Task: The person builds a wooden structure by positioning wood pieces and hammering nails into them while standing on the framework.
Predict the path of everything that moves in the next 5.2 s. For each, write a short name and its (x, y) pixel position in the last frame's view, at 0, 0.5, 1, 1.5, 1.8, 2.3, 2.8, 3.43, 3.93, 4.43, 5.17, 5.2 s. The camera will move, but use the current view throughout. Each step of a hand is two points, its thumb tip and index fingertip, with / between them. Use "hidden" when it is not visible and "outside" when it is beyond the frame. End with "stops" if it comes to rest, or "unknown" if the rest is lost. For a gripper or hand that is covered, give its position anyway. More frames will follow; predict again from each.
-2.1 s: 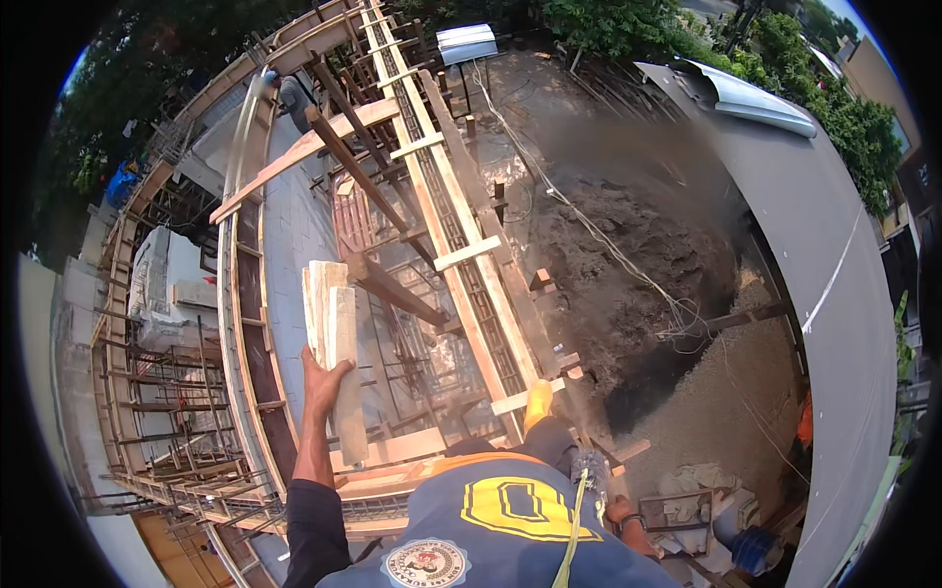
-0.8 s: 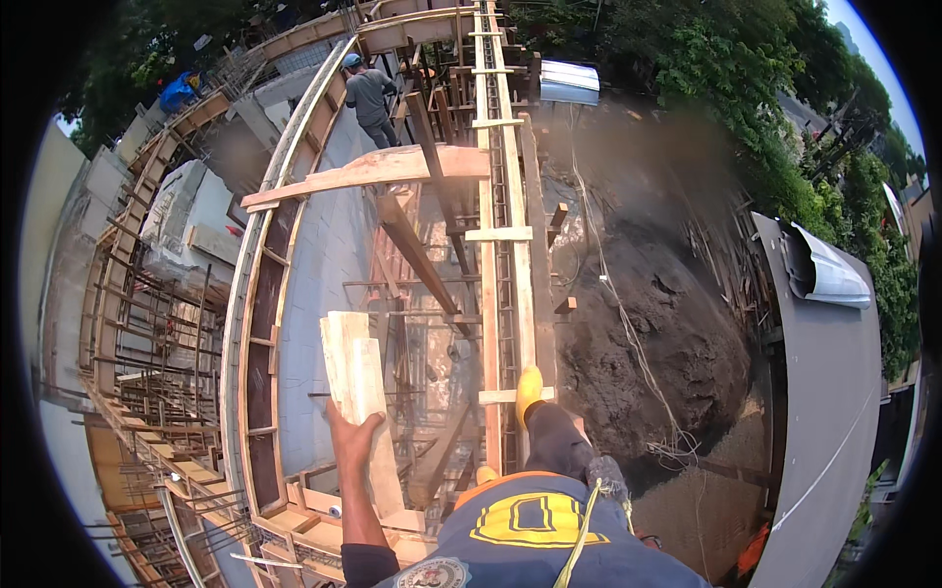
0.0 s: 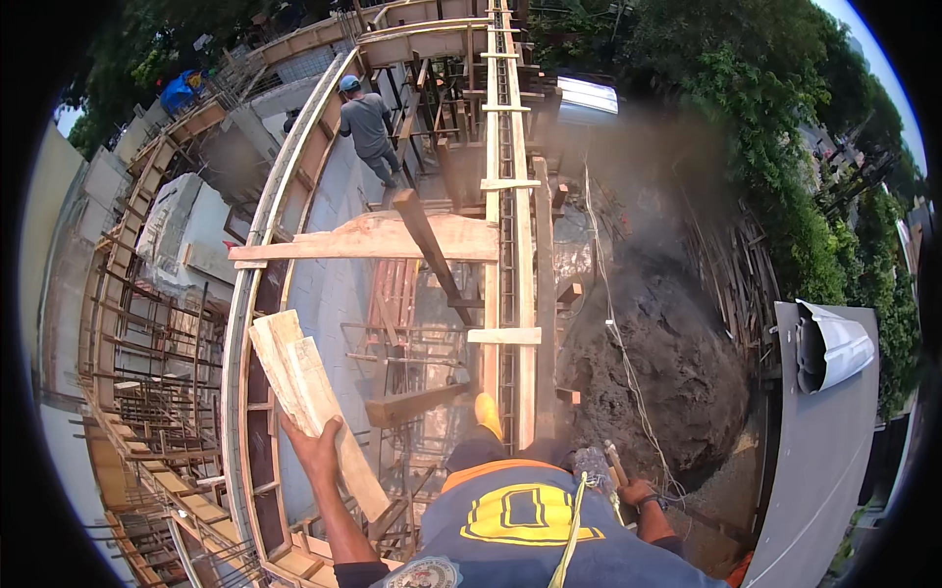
bundle of short wooden planks: (312, 400) (359, 206) (380, 137) (412, 69) (426, 82) (446, 91) (433, 25) (456, 23) (456, 1) (474, 4) stops
wooden-handled hammer: (617, 466) (624, 352) (618, 242) (604, 172) (596, 140) (584, 99) (579, 39) outside outside outside outside outside
short wooden spacer block: hidden hidden (615, 264) (602, 185) (594, 150) (581, 106) (578, 44) outside hidden hidden hidden hidden
left hand: (334, 420)/(284, 403) (380, 237)/(328, 221) (399, 151)/(358, 144) (424, 76)/(395, 73) (438, 84)/(414, 87) (461, 90)/(445, 97) (441, 24)/(426, 28) (465, 20)/(451, 27) outside/(452, 4) outside/(473, 7) outside outside/(472, 1)
right hand: (611, 491)/(623, 485) (606, 435)/(615, 436) (616, 258)/(628, 263) (594, 256)/(604, 266) (592, 172)/(601, 183) (580, 101)/(591, 108) (557, 68)/(564, 77) outside (560, 19)/(565, 22) outside outside outside

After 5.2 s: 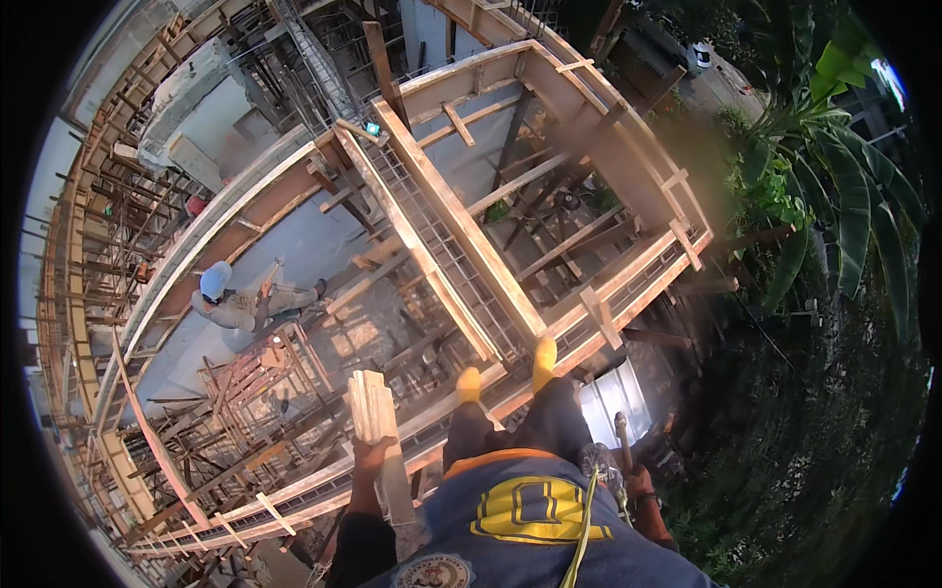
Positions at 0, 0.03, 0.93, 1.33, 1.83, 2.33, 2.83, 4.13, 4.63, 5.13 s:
bundle of short wooden planks: (377, 426) (377, 426) (477, 461) (457, 436) (446, 423) (443, 421) (446, 412) (453, 395) stops
wooden-handled hammer: (626, 444) (627, 441) (614, 281) (538, 283) (486, 289) (468, 277) (466, 278) (474, 319) (479, 316) (485, 316)
short wooden spacer block: hidden hidden (638, 304) (549, 294) (503, 299) (489, 291) (486, 290) (491, 316) (491, 328) (487, 325)
left hand: (392, 440)/(368, 428) (394, 438)/(369, 428) (496, 457)/(465, 476) (476, 433)/(448, 452) (467, 426)/(440, 436) (468, 428)/(437, 436) (471, 421)/(440, 427) (491, 328)/(484, 314) (511, 326)/(508, 317) (506, 324)/(503, 318)
right hand: (618, 469)/(625, 468) (622, 468)/(630, 468) (638, 299)/(637, 285) (556, 291)/(551, 277) (505, 296)/(500, 286) (491, 287)/(486, 279) (487, 288)/(481, 279) (499, 320)/(489, 309) (505, 316)/(494, 307) (507, 316)/(497, 306)

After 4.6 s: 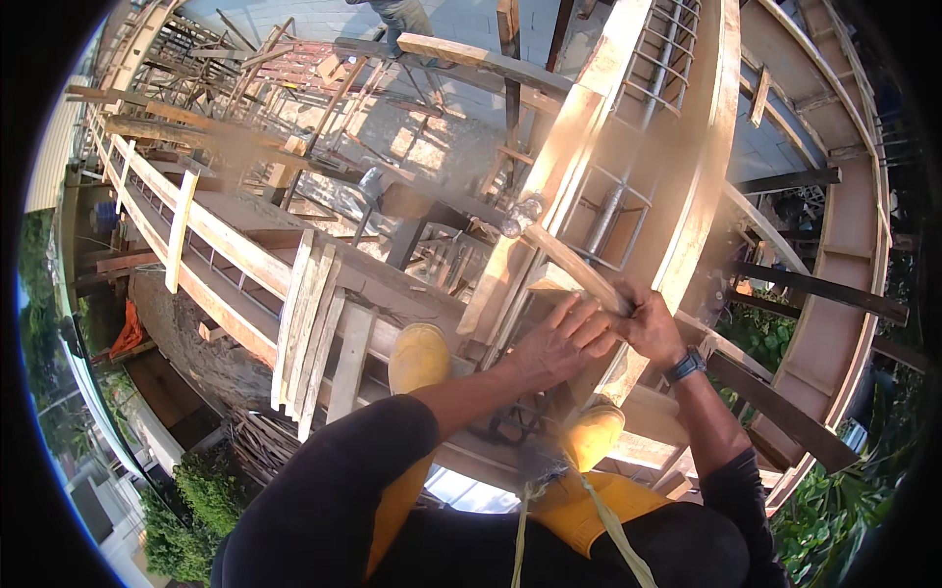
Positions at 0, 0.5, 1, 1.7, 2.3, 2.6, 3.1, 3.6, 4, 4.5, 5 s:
wooden-handled hammer: (567, 262) (577, 275) (589, 258) (608, 263) (659, 270) (717, 258) (706, 263) (710, 261) (686, 304) (693, 308) (681, 321)
short wooden spacer block: (556, 306) (560, 293) (570, 272) (597, 303) (608, 311) (597, 313) (605, 295) (600, 290) (600, 294) (596, 302) (590, 311)
left hand: (588, 351)/(606, 333) (587, 339)/(598, 322) (593, 340)/(601, 317) (557, 296)/(589, 251) (563, 310)/(583, 282) (562, 311)/(570, 290) (573, 310)/(576, 284) (570, 306)/(572, 287) (564, 309)/(567, 288) (568, 318)/(567, 290) (560, 326)/(563, 296)
right hand: (601, 322)/(607, 285) (606, 327)/(617, 290) (607, 315)/(624, 283) (610, 317)/(624, 293) (660, 288)/(650, 282) (707, 286)/(704, 273) (700, 299)/(697, 284) (709, 300)/(701, 286) (705, 340)/(698, 337) (712, 328)/(710, 300) (698, 363)/(699, 324)

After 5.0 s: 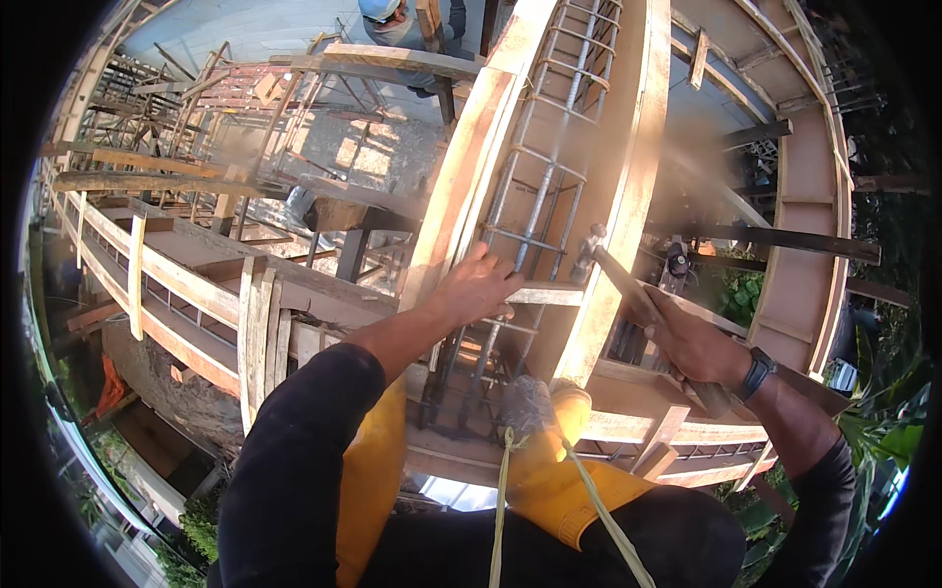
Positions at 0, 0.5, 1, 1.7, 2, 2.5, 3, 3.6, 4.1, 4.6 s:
wooden-handled hammer: (630, 291) (632, 316) (633, 318) (633, 301) (618, 316) (602, 330) (597, 326) (596, 345) (615, 331) (617, 298)
short wooden spacer block: (536, 294) (517, 303) (517, 303) (526, 307) (526, 311) (525, 313) (525, 312) (529, 312) (535, 315) (514, 308)
left hand: (508, 313)/(507, 283) (476, 235)/(442, 184) (466, 222)/(432, 205) (471, 293)/(489, 285) (474, 293)/(490, 288) (476, 310)/(486, 288) (481, 312)/(483, 289) (502, 322)/(483, 291) (504, 343)/(514, 300) (253, 367)/(242, 356)
right hand: (653, 333)/(651, 291) (654, 342)/(649, 309) (657, 351)/(654, 316) (646, 340)/(645, 302) (634, 350)/(631, 312) (622, 387)/(628, 359) (619, 368)/(628, 352) (616, 382)/(623, 364) (618, 370)/(622, 362) (620, 341)/(624, 342)

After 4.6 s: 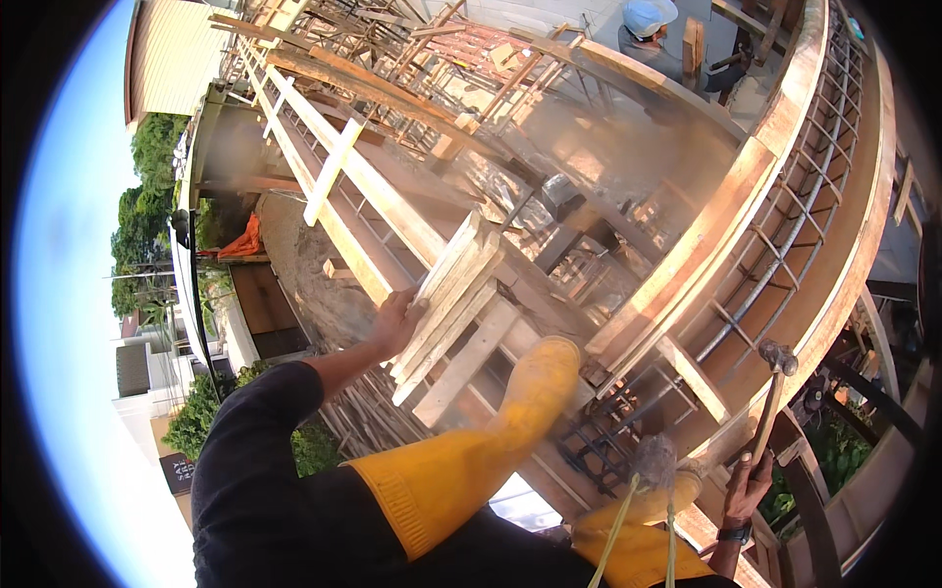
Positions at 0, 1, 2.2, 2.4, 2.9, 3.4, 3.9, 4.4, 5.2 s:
wooden-handled hammer: (767, 412) (805, 427) (813, 421) (819, 428) (829, 420) (820, 426) (814, 416) (786, 432) (785, 375)
wide pale wooden plank: (439, 291) (704, 363) (704, 386) (668, 417) (732, 316) stops
left hand: (424, 303)/(415, 288) (641, 395)/(680, 310) (682, 408)/(726, 362) (644, 438)/(687, 395) (703, 335)/(744, 287) (710, 347)/(757, 298) (718, 345)/(764, 307) (714, 351)/(748, 297) (712, 354)/(745, 297)
right hand: (749, 451)/(749, 454) (774, 464)/(772, 462) (779, 465)/(777, 459) (785, 469)/(780, 464) (795, 463)/(789, 459) (788, 466)/(781, 463) (782, 459)/(775, 455) (754, 464)/(754, 465) (761, 418)/(778, 413)

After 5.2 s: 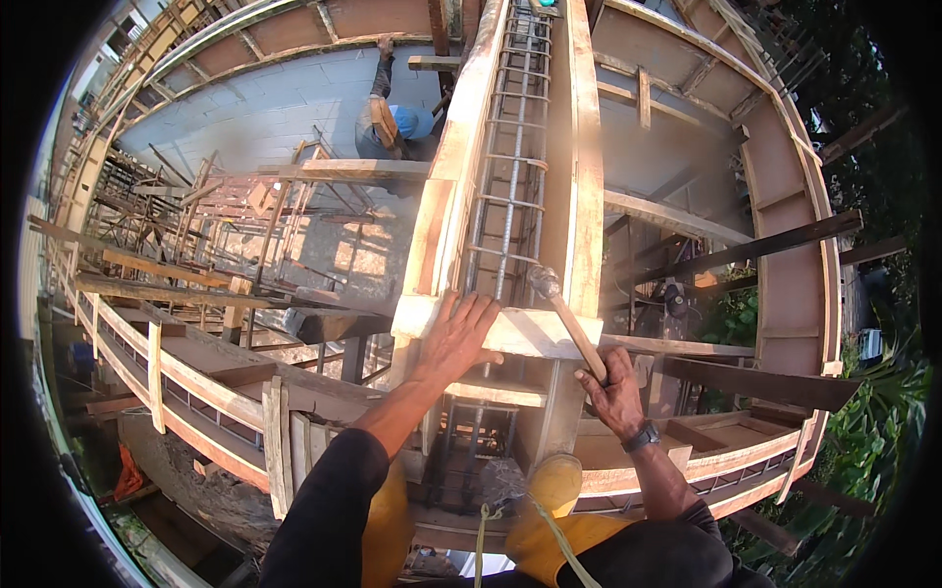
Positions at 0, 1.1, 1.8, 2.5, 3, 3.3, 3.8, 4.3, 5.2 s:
wooden-handled hammer: (574, 331) (606, 318) (600, 325) (593, 330) (578, 324) (581, 309) (599, 291) (589, 291) (559, 400)
wide pale wooden plank: (497, 328) (491, 328) (491, 328) (491, 328) (491, 328) (491, 328) (496, 322) (498, 319) (483, 420)
left hand: (501, 363)/(494, 304) (440, 513)/(445, 492) (522, 528)/(523, 517) (510, 541)/(508, 529) (506, 550)/(503, 544) (511, 545)/(508, 540) (526, 527)/(521, 516) (517, 544)/(529, 531) (533, 519)/(533, 510)
right hand: (580, 376)/(594, 360) (591, 368)/(602, 352) (590, 378)/(600, 367) (584, 379)/(597, 367) (573, 369)/(586, 355) (576, 358)/(589, 344) (596, 347)/(601, 333) (587, 353)/(597, 314) (574, 448)/(582, 420)

